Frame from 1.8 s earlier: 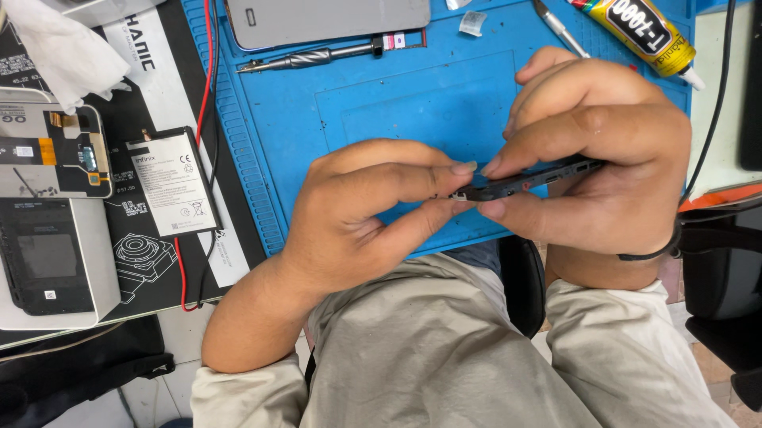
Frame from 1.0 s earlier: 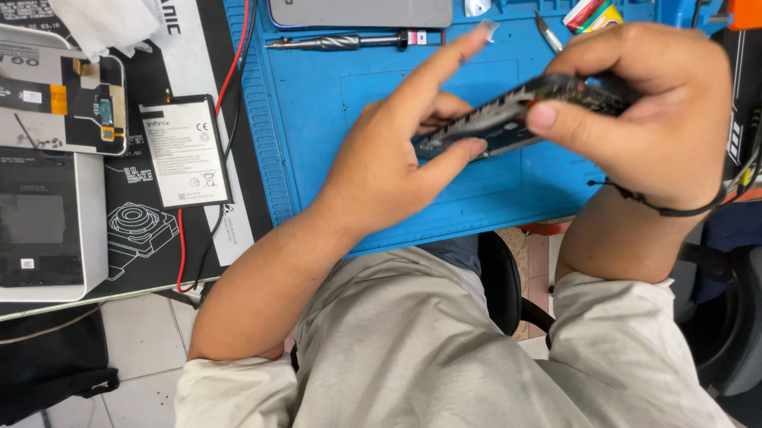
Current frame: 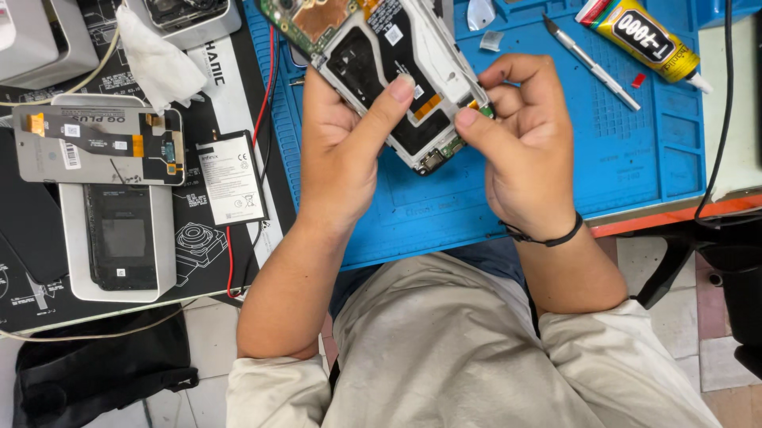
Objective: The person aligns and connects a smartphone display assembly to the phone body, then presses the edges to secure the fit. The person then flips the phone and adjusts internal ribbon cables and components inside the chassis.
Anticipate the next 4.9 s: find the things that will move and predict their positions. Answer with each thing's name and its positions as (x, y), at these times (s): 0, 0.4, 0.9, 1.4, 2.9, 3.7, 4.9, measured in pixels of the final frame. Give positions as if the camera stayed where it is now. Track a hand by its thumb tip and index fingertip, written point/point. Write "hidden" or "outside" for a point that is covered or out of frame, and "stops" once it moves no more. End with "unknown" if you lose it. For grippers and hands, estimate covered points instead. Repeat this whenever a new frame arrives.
opened smartphone chassis with exposed circuit board and ribbon cables: (379, 62) (390, 68) (402, 66) (413, 66) (460, 73) (430, 81) (464, 86)
left hand: (403, 91)/(374, 50) (418, 99)/(399, 69) (432, 105)/(418, 82) (439, 108)/(423, 77) (467, 131)/(450, 73) (440, 114)/(422, 65) (459, 131)/(449, 83)
right hand: (465, 112)/(491, 80) (484, 99)/(496, 74) (483, 96)/(483, 59) (473, 91)/(474, 61) (483, 99)/(507, 42) (489, 102)/(489, 75) (525, 69)/(541, 24)

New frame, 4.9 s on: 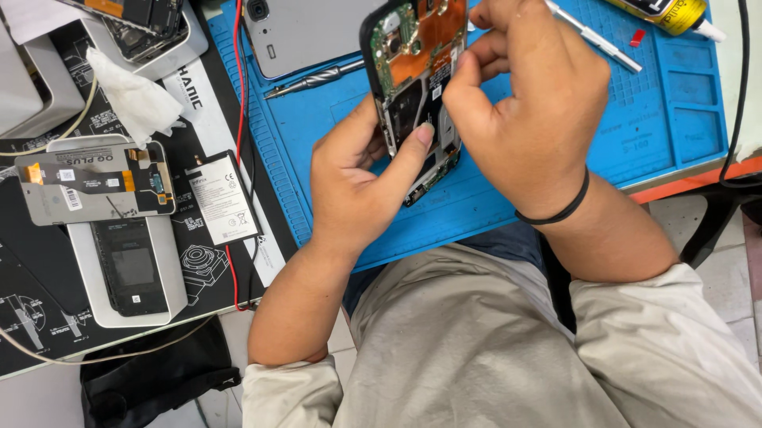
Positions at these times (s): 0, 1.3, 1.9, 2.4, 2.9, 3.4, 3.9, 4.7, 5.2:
opened smartphone chassis with exposed circuit board and ribbon cables: (420, 89) (398, 91) (359, 90) (352, 87) (368, 95) (356, 91) (365, 87) (364, 89) (370, 89)
left hand: (426, 134)/(409, 87) (404, 136)/(393, 99) (375, 124)/(361, 92) (359, 113)/(341, 84) (370, 124)/(351, 89) (362, 118)/(346, 91) (374, 121)/(357, 95) (371, 118)/(352, 91) (377, 122)/(358, 91)
right hand: (481, 63)/(482, 18) (452, 79)/(461, 53) (437, 111)/(450, 29) (429, 127)/(440, 49) (450, 113)/(447, 80) (431, 130)/(444, 63) (427, 116)/(452, 73) (431, 105)/(442, 85) (434, 101)/(445, 78)

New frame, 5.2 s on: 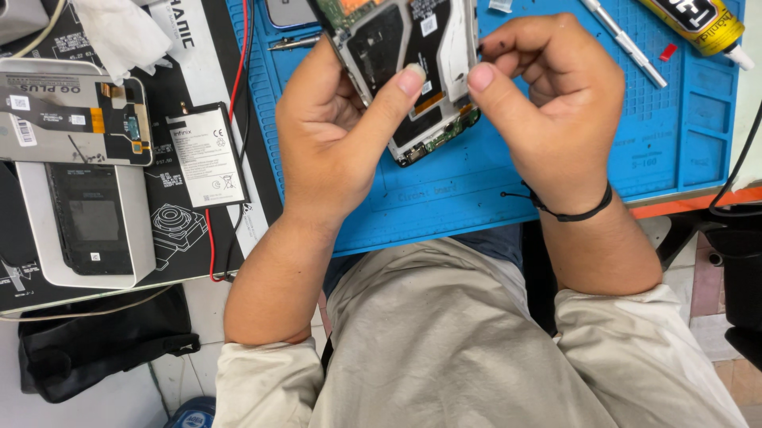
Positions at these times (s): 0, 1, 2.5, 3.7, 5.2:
opened smartphone chassis with exposed circuit board and ribbon cables: (407, 42) (421, 50) (382, 47) (387, 52) (404, 52)
left hand: (411, 82)/(396, 41) (424, 92)/(412, 46) (372, 61)/(355, 43) (379, 63)/(360, 30) (405, 86)/(384, 32)
right hand: (475, 68)/(491, 43) (476, 57)/(495, 23) (473, 85)/(476, 36) (456, 125)/(458, 42) (471, 72)/(481, 73)

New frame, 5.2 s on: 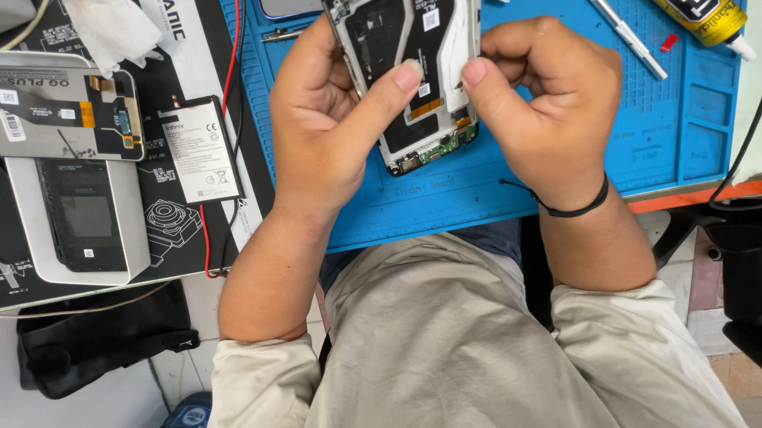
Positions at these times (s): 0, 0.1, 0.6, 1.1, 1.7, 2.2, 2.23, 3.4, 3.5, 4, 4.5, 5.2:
opened smartphone chassis with exposed circuit board and ribbon cables: (407, 42) (409, 43) (433, 42) (447, 51) (455, 48) (456, 61) (458, 61) (407, 49) (406, 49) (396, 61) (409, 63) (409, 61)
left hand: (408, 77)/(387, 20) (410, 77)/(389, 21) (429, 96)/(413, 41) (439, 111)/(427, 56) (442, 107)/(436, 50) (442, 118)/(435, 53) (443, 119)/(437, 54) (402, 84)/(381, 59) (403, 84)/(380, 61) (379, 68)/(369, 55) (396, 79)/(375, 63) (388, 82)/(358, 34)
right hand: (475, 64)/(486, 64) (476, 61)/(489, 69) (492, 40)/(511, 75) (517, 26)/(529, 61) (520, 39)/(527, 71) (538, 33)/(528, 46) (537, 40)/(527, 40) (430, 47)/(466, 12) (427, 52)/(468, 16) (444, 73)/(506, 17) (429, 74)/(458, 51) (425, 75)/(424, 47)

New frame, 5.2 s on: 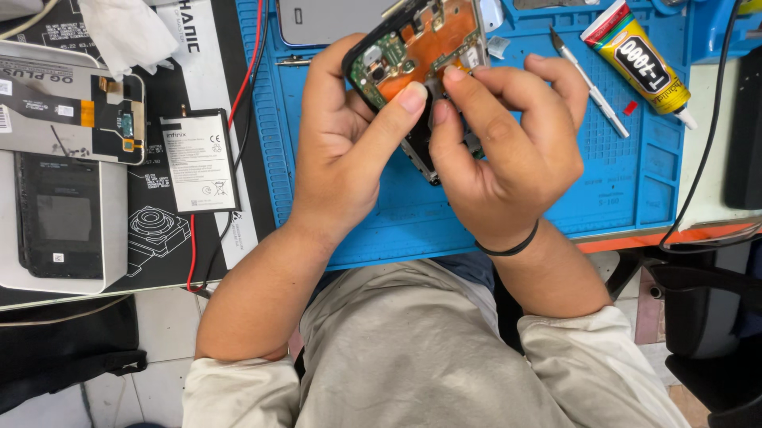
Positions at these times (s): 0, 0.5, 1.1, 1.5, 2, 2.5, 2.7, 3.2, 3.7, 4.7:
opened smartphone chassis with exposed circuit board and ribbon cables: (432, 86) (434, 84) (432, 86) (426, 86) (434, 92) (459, 123) (459, 119) (462, 118) (475, 151) (473, 160)
left hand: (411, 101)/(388, 57) (410, 98)/(401, 65) (415, 106)/(404, 88) (406, 107)/(392, 85) (414, 100)/(418, 73) (434, 141)/(432, 114) (434, 141)/(431, 116) (435, 144)/(431, 124) (438, 167)/(436, 136) (433, 175)/(437, 139)
right hand: (442, 100)/(451, 75) (444, 97)/(453, 71) (443, 93)/(450, 68) (435, 95)/(442, 64) (468, 94)/(497, 55) (461, 150)/(481, 118) (460, 145)/(482, 124) (464, 138)/(491, 124) (452, 172)/(479, 128) (465, 180)/(496, 130)

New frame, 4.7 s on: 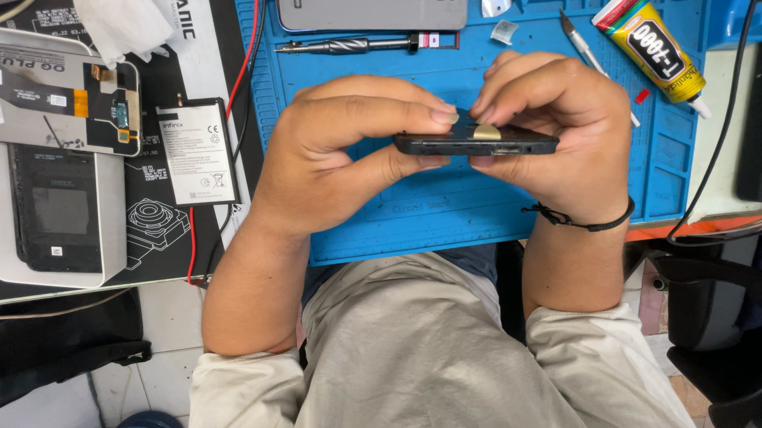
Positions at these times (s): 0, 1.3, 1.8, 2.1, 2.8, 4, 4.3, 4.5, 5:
opened smartphone chassis with exposed circuit board and ribbon cables: (475, 144) (444, 120) (449, 123) (446, 126) (438, 114) (440, 127) (442, 127) (444, 130) (423, 95)
left hand: (433, 160)/(436, 122) (431, 111)/(426, 86) (438, 125)/(432, 108) (435, 118)/(429, 98) (426, 93)/(417, 80) (426, 99)/(400, 90) (431, 99)/(402, 90) (428, 94)/(409, 79) (378, 50)/(370, 35)
right hand: (466, 166)/(499, 112) (468, 122)/(466, 84) (459, 126)/(468, 99) (462, 127)/(460, 88) (464, 112)/(466, 63) (471, 109)/(464, 81) (466, 109)/(464, 80) (461, 113)/(459, 74) (490, 77)/(471, 47)

